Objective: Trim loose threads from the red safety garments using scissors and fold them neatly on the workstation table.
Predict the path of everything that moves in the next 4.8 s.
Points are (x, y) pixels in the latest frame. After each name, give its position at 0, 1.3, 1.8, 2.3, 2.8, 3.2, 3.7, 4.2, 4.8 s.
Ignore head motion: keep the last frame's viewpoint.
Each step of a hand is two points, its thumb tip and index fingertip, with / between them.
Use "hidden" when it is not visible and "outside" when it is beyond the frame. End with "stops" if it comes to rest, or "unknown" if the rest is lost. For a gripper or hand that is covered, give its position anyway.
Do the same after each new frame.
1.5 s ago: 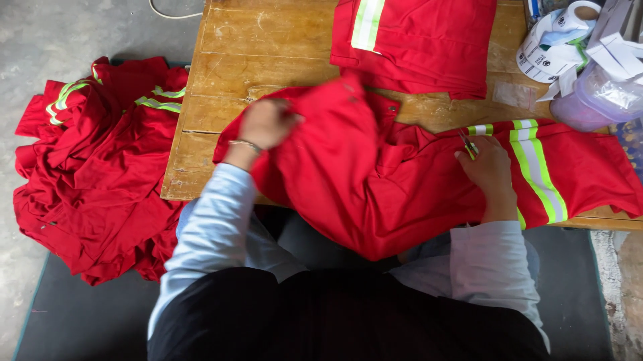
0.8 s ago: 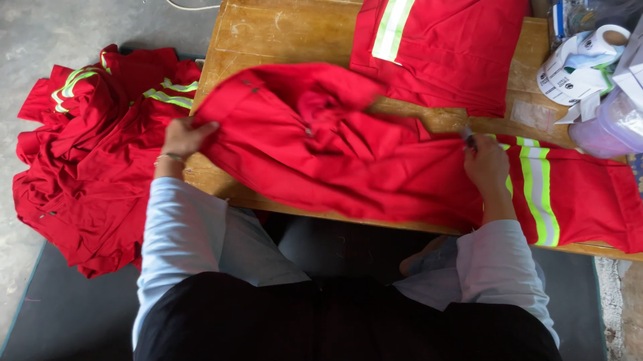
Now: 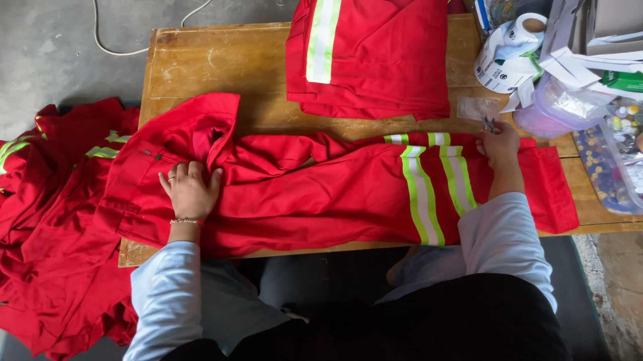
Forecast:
red safety trousers with reflective stripes: (321, 196) (267, 222) (258, 218) (264, 220) (271, 226) (274, 221) (292, 198) (290, 198) (296, 198)
red-handled thread snips: (490, 126) (478, 118) stops
left hand: (220, 172)/(201, 172) (117, 152)/(101, 160) (143, 173)/(65, 144) (161, 165)/(142, 158) (166, 190)/(140, 161) (167, 182)/(151, 165) (141, 165)/(127, 159) (141, 169)/(129, 161) (155, 178)/(117, 165)
right hand: (480, 131)/(494, 122) (391, 239)/(382, 227) (407, 181)/(405, 171) (423, 182)/(436, 180) (493, 137)/(482, 129) (495, 208)/(489, 207) (507, 203)/(515, 190) (488, 187)/(495, 178) (475, 175)/(487, 148)

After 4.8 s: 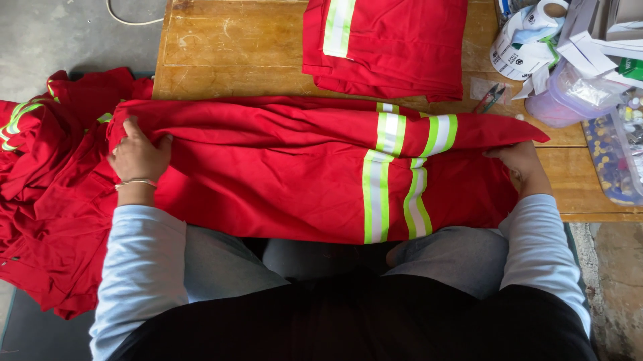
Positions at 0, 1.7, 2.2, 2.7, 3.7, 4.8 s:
red safety trousers with reflective stripes: (306, 165) (289, 125) (247, 58) (315, 134) (305, 155) (310, 163)
left hand: (169, 137)/(133, 121) (115, 134)/(113, 113) outside (197, 195)/(194, 182) (250, 190)/(245, 185) (395, 193)/(368, 144)

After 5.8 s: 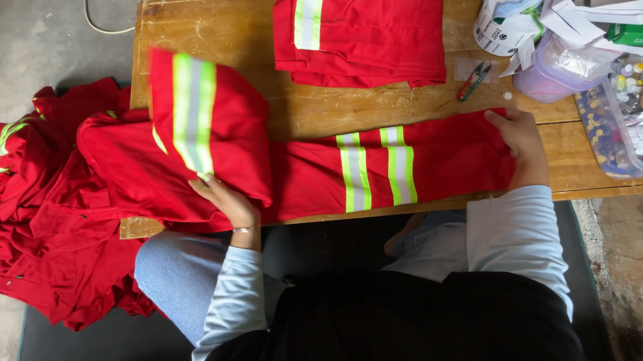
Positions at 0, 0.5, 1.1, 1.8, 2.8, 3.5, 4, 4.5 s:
red safety trousers with reflective stripes: (281, 178) (280, 173) (276, 160) (280, 160) (283, 161) (281, 157) (241, 89) (224, 54)
left hand: (211, 179)/(196, 179) (250, 180)/(221, 178) (376, 214)/(381, 188) (202, 199)/(172, 200) (181, 216)/(176, 202) (143, 215)/(120, 192) (5, 144)/outside outside
right hand: (485, 114)/(483, 118) (493, 109)/(494, 109) (478, 102)/(465, 102) (451, 118)/(477, 95) (537, 122)/(548, 115) (491, 152)/(500, 151) (591, 25)/outside outside

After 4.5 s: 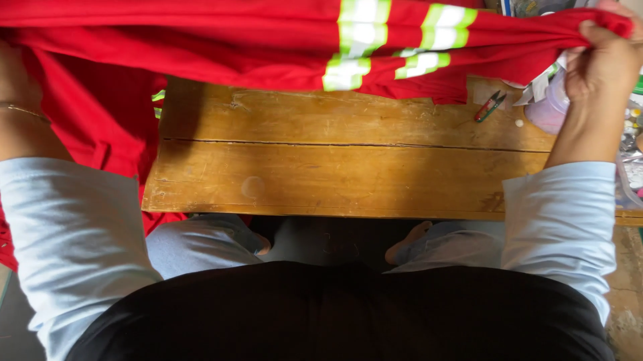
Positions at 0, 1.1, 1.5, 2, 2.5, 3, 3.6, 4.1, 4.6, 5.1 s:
red safety trousers with reflective stripes: (281, 42) (345, 151) (339, 156) (341, 159) (348, 160) (352, 157) (335, 158) (291, 151) (285, 150) (285, 150)
left hand: (14, 29)/(21, 5) (175, 139)/(156, 146) (121, 131)/(141, 123) (142, 146)/(109, 133) (290, 148)/(264, 118) (282, 132)/(253, 108) (420, 249)/(426, 204) (424, 229)/(426, 213) (370, 167)/(359, 136) (347, 165)/(330, 139)
right hand: (584, 27)/(601, 13) (573, 193)/(601, 210) (578, 196)/(589, 208) (561, 191)/(579, 201) (578, 198)/(579, 209) (558, 187)/(563, 186) (565, 131)/(583, 122) (330, 204)/(321, 181) (381, 155)/(384, 129) (377, 153)/(387, 124)

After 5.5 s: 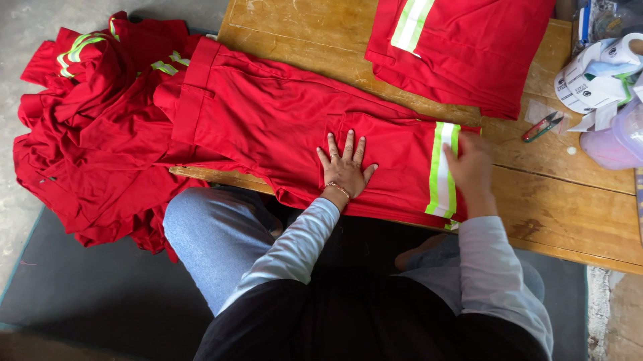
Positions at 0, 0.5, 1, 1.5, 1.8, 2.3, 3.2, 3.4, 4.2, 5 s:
red safety trousers with reflective stripes: (316, 130) (321, 136) (350, 167) (320, 137) (320, 139) (304, 109) (285, 25) (289, 8) (275, 19) (275, 19)
left hand: (376, 166)/(363, 139) (382, 178)/(362, 152) (321, 111)/(343, 97) (269, 116)/(241, 108) (280, 133)/(236, 109) (344, 172)/(305, 135) (331, 96)/(291, 60) (337, 82)/(297, 47) (272, 135)/(263, 119) (165, 189)/(152, 167)
right hand: (443, 151)/(456, 133) (471, 175)/(474, 165) (482, 124)/(523, 75) (343, 153)/(343, 125) (367, 236)/(369, 181) (354, 177)/(356, 150) (432, 198)/(432, 173) (435, 199)/(436, 175) (354, 177)/(351, 152) (189, 168)/(178, 155)

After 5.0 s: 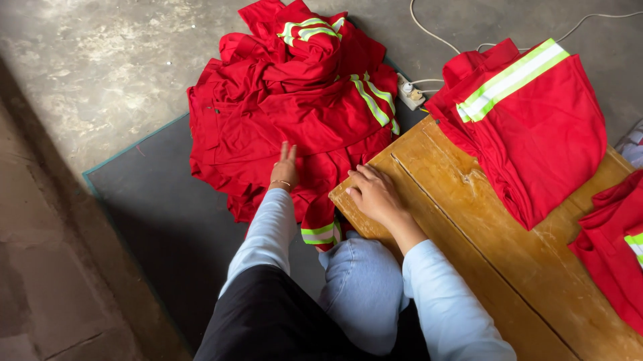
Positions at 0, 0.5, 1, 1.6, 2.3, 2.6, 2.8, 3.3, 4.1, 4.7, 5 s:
red safety trousers with reflective stripes: (286, 120) (294, 108) (335, 150) (351, 151) (460, 109) outside outside outside (512, 285) (475, 278) (457, 253)
left hand: (290, 172)/(294, 148) (305, 124)/(305, 124) (431, 172)/(434, 150) (336, 207)/(322, 146) (384, 15)/(387, 7) unknown
right hand: (349, 191)/(348, 173) (353, 186)/(353, 162) (388, 147)/(414, 136) (370, 152)/(354, 146) (421, 200)/(465, 195) (484, 208)/(510, 180) outside outside (517, 357)/(549, 331) outside/(588, 354) outside/(580, 351)

